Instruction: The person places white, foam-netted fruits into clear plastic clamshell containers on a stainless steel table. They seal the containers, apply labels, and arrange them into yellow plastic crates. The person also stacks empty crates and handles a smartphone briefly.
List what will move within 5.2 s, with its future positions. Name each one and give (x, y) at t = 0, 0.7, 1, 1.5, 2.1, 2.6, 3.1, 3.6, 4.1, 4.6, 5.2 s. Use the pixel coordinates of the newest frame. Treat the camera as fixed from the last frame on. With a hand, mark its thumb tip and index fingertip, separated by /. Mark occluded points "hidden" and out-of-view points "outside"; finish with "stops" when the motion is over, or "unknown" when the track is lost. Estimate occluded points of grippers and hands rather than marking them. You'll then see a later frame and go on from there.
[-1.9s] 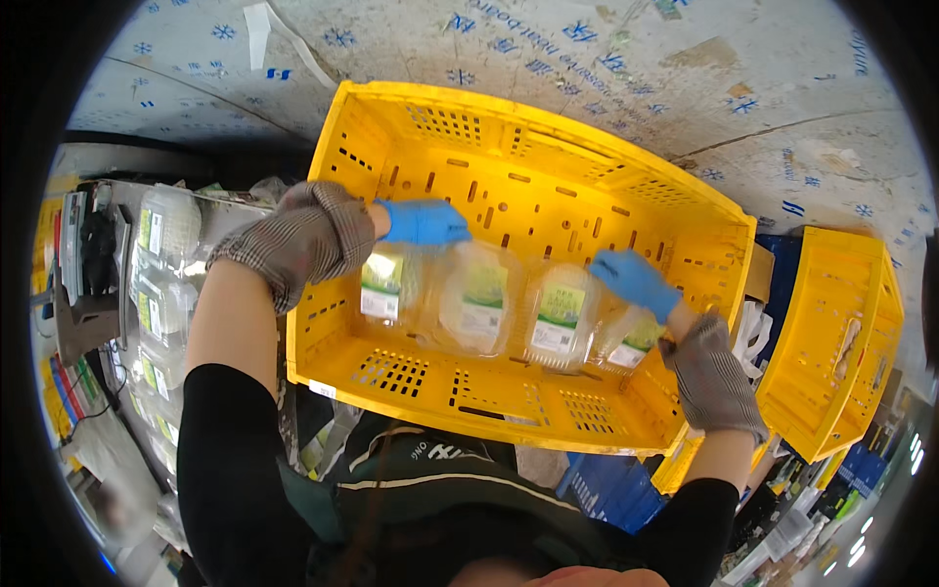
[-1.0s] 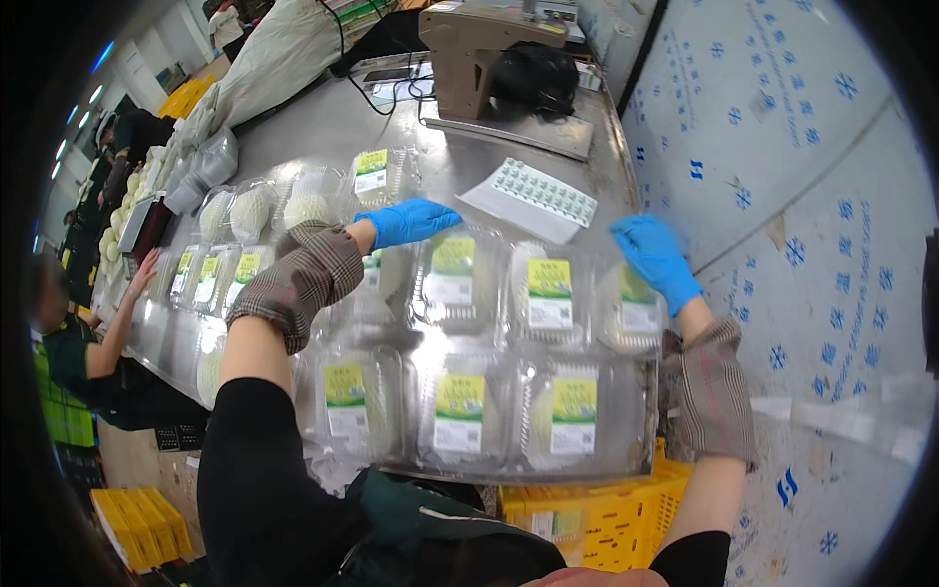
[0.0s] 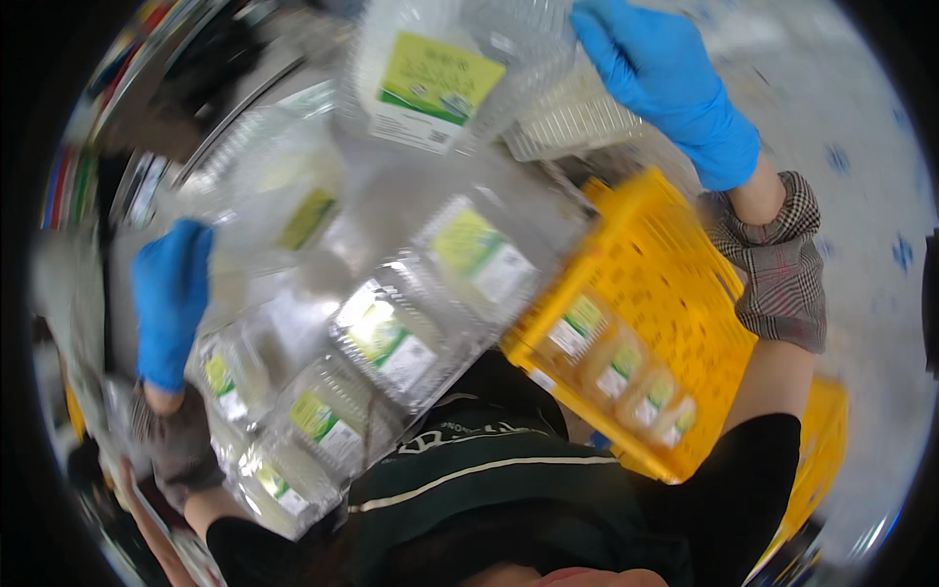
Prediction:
bunch of four labeled fruit clamshells: (396, 125) (675, 345) (662, 328) (667, 319) (675, 316) stops
labeled fruit clamshell: (330, 418) (330, 418) (330, 418) (330, 418) (330, 418) (330, 418) (319, 347) (328, 337) (339, 258) (343, 259) (349, 260)
labeled fruit clamshell: (393, 335) (393, 335) (393, 335) (393, 335) (393, 335) (393, 335) (393, 335) (417, 302) (446, 265) (480, 224) (375, 348)
labeled fruit clamshell: (481, 257) (481, 257) (481, 257) (481, 257) (481, 257) (481, 257) (492, 240) (337, 334) (465, 264) (583, 343) (493, 361)
left hand: (204, 238)/(201, 238) (710, 334)/(704, 314) (679, 289)/(667, 283) (656, 262)/(643, 251) (667, 252)/(663, 241) (335, 438)/(294, 443) (312, 356)/(289, 341) (332, 329)/(309, 295) (370, 309)/(395, 292) (481, 225)/(492, 204) (312, 300)/(319, 261)
right hand: (582, 28)/(591, 28) (715, 351)/(718, 350) (704, 329)/(705, 327) (666, 338)/(684, 313) (638, 289)/(651, 266) (518, 225)/(514, 205) (526, 194)/(514, 163) (450, 213)/(435, 169) (529, 184)/(487, 185) (615, 260)/(582, 236) (543, 383)/(488, 290)

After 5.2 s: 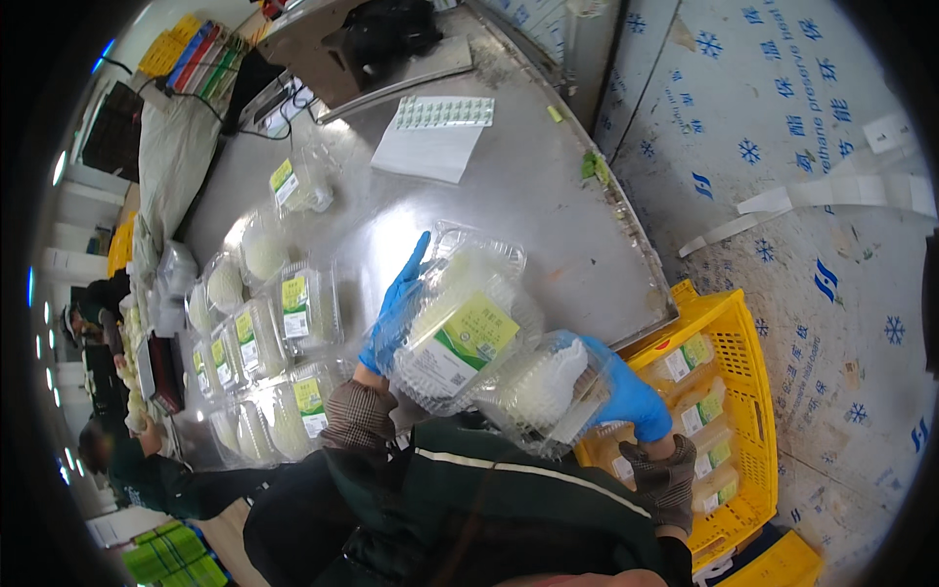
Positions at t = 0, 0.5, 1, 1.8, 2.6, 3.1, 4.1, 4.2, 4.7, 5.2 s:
labeled fruit clamshell: (469, 257) (437, 260) (554, 290) (707, 341) (696, 356) stops
labeled fruit clamshell: (458, 335) (477, 314) (605, 351) (722, 385) (711, 394) stops
labeled fruit clamshell: (546, 389) (606, 342) (668, 411) (727, 432) (722, 438) stops
labeled fruit clamshell: (305, 305) (305, 305) (305, 305) (305, 305) (305, 305) (311, 271) (335, 385) (338, 377) (325, 363) (447, 369)
labeled fruit clamshell: (257, 338) (257, 338) (257, 338) (257, 338) (257, 338) (257, 338) (246, 310) (242, 343) (330, 341) (407, 338)
left hand: (424, 273)/(441, 246) (418, 281)/(417, 242) (521, 292)/(541, 229) (684, 401)/(723, 392) (312, 423)/(295, 406) (305, 356)/(278, 340) (218, 338)/(240, 313) (209, 371)/(234, 338) (301, 361)/(291, 336) (353, 360)/(355, 340)
right hand: (576, 427)/(568, 333) (670, 338)/(637, 309) (707, 398)/(678, 360) (728, 446)/(741, 440) (477, 343)/(465, 314) (332, 233)/(350, 223) (354, 376)/(384, 378) (357, 369)/(387, 372) (337, 358)/(357, 315) (481, 363)/(468, 334)

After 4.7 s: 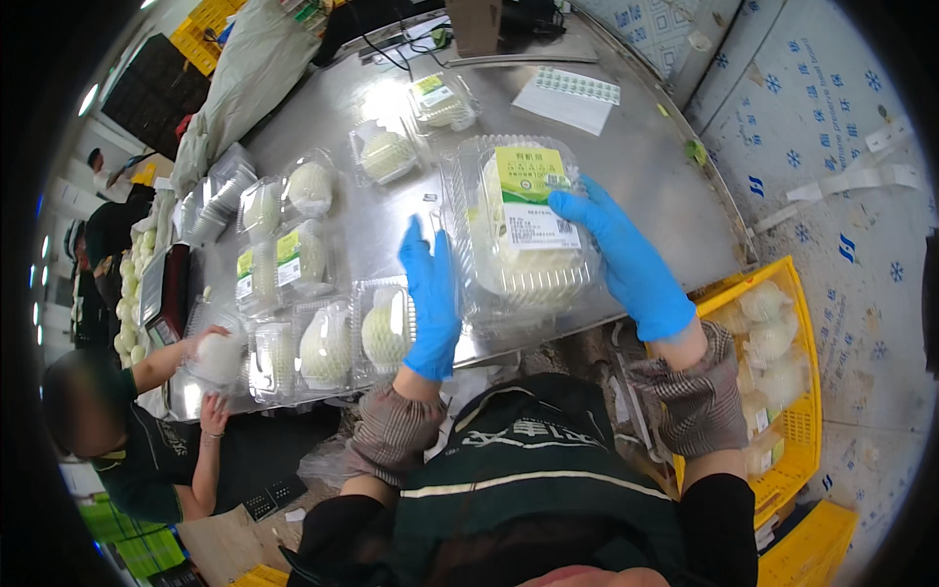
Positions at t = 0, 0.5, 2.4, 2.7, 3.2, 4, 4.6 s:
labeled fruit clamshell: (524, 217) (646, 243) (791, 464) stops
labeled fruit clamshell: (475, 230) (532, 259) (783, 440) stops
labeled fruit clamshell: (442, 103) (442, 103) (442, 103) (442, 103) (442, 103) (450, 117) (273, 217)
labeled fruit clamshell: (255, 274) (255, 274) (255, 274) (255, 274) (255, 274) (275, 292) (278, 272)
left hand: (442, 242)/(419, 223) (483, 264)/(478, 251) (770, 422)/(771, 409) (751, 404)/(742, 397) (456, 227)/(448, 213) (248, 299)/(253, 291) (267, 267)/(276, 255)
right hand: (568, 198)/(561, 183) (685, 227)/(654, 219) (754, 481)/(754, 475) (759, 455)/(752, 452) (673, 209)/(657, 213) (466, 91)/(461, 101) (273, 183)/(290, 177)

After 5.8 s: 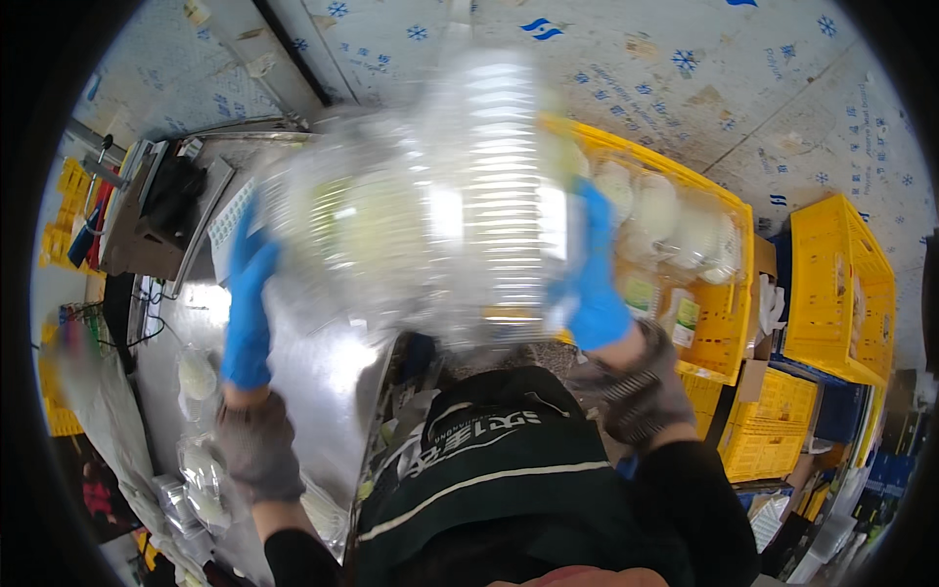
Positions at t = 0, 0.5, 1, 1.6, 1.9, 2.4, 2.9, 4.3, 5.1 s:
labeled fruit clamshell: (499, 205) (580, 277) (601, 277) hidden hidden hidden hidden hidden hidden
labeled fruit clamshell: (389, 227) (547, 268) (522, 293) hidden hidden hidden hidden hidden hidden
labeled fruit clamshell: (315, 227) (510, 235) (466, 272) hidden hidden hidden hidden hidden hidden
clear clamshell with netted fruit: (191, 425) (191, 425) (191, 425) (191, 425) (191, 425) (182, 402) (269, 375) (309, 389) (309, 389)
clear clamshell with netted fruit: hidden hidden hidden (307, 512) (295, 506) (291, 451) stops
clear clamshell with netted fruit: (302, 579) (302, 579) (302, 579) (302, 579) (302, 579) (302, 579) (306, 576) (301, 543) (301, 543)
strip of green and white labels: hidden hidden hidden hidden hidden hidden hidden outside (373, 458)
left hand: (269, 245)/(253, 196) (499, 249)/(483, 203) (501, 325)/(466, 292) outside outside (289, 586)/outside (301, 568)/(280, 572) outside (381, 465)/(357, 453)
right hand: (553, 237)/(539, 185) (617, 270)/(597, 265) (630, 302)/(622, 280) (305, 504)/(288, 504) (311, 538)/(290, 539) (198, 408)/(177, 391) (273, 380)/(241, 337) (481, 552)/(474, 541) (308, 363)/(304, 348)

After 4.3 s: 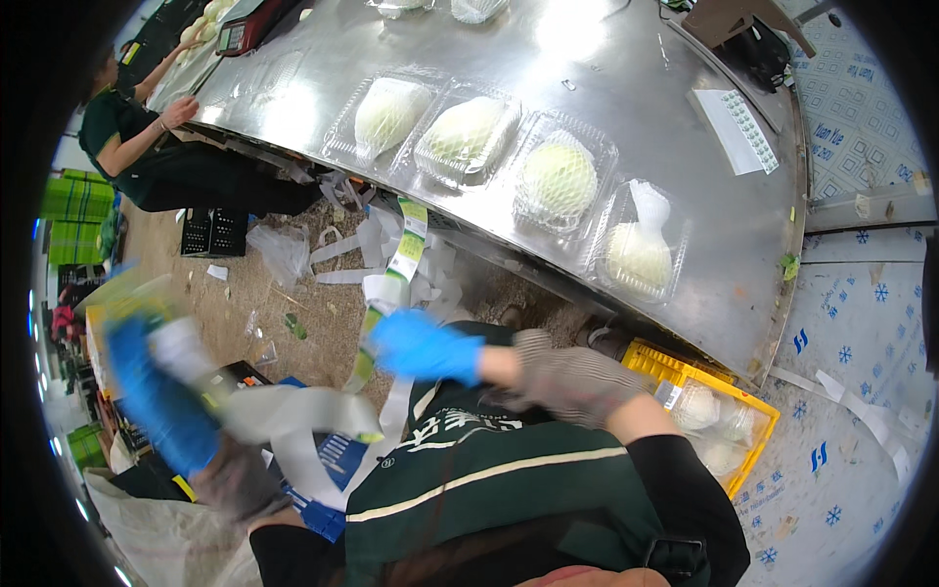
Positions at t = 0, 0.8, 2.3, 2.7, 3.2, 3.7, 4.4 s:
clear clamshell with netted fruit: (467, 138) (467, 138) (467, 138) (483, 156) (693, 229) stops
clear clamshell with netted fruit: (386, 119) (386, 119) (386, 119) (386, 119) (380, 141) (452, 114) hidden
clear clamshell with netted fruit: outside outside outside outside outside outside (439, 1)
strip of green and white labels: (220, 389) (575, 303) (429, 217) (380, 195) (304, 220) (399, 146) (404, 12)
left hand: (156, 311)/(164, 289) (567, 312)/(578, 279) (420, 229)/(423, 220) (372, 182)/(375, 169) (289, 229)/(297, 221) (381, 146)/(403, 138) outside
right hand: (381, 367)/(389, 351) (663, 228)/(671, 222) (504, 84)/(517, 85) (438, 122)/(449, 122) (381, 120)/(404, 101) (415, 137)/(408, 117) outside

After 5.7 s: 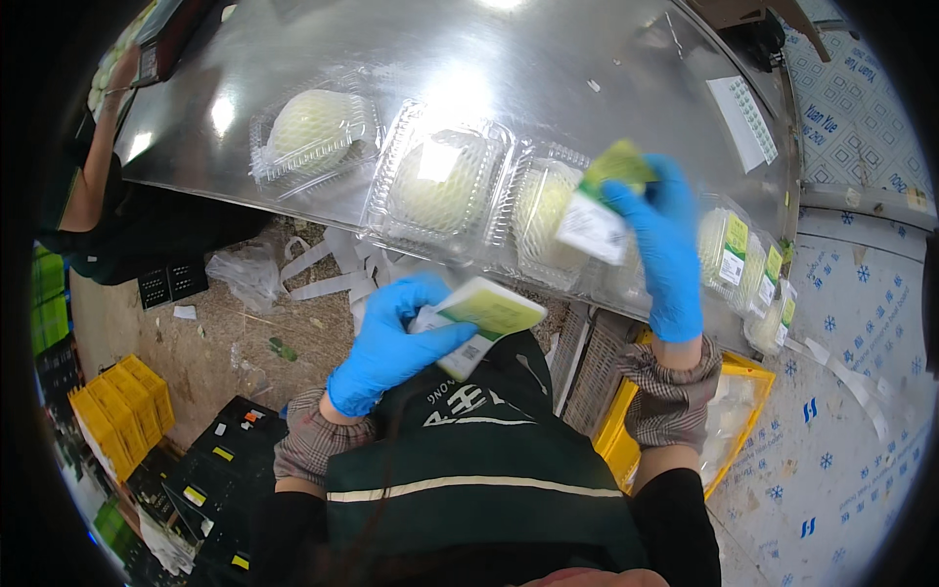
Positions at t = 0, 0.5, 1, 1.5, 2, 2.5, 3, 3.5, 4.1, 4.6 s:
clear clamshell with netted fruit: (440, 179) (440, 179) (424, 183) (396, 192) stops
clear clamshell with netted fruit: (312, 132) (312, 132) (312, 132) (311, 159) (321, 165) (316, 149) stops
strip of green and white labels: (481, 323) (439, 297) (323, 326) (312, 313) (311, 309) (302, 307) (364, 297) hidden hidden hidden
sheet of small green stickers: (742, 122) (742, 122) (742, 122) (742, 122) (742, 122) (742, 122) (742, 122) (742, 122) (698, 93) (819, 318)
left hand: (463, 332)/(464, 312) (433, 283)/(434, 273) (316, 329)/(310, 298) (301, 297)/(294, 275) (301, 327)/(296, 306) (290, 296)/(280, 263) (361, 293)/(360, 281) (345, 247)/(350, 247) (377, 170)/(380, 148) (840, 293)/(845, 246)
right hand: (603, 184)/(609, 169) (463, 282)/(462, 276) (451, 137)/(474, 83) (268, 208)/(272, 192) (317, 142)/(341, 117) (291, 251)/(303, 233) (376, 304)/(365, 268) (740, 190)/(732, 184) (736, 115)/(741, 117) (824, 360)/(823, 346)

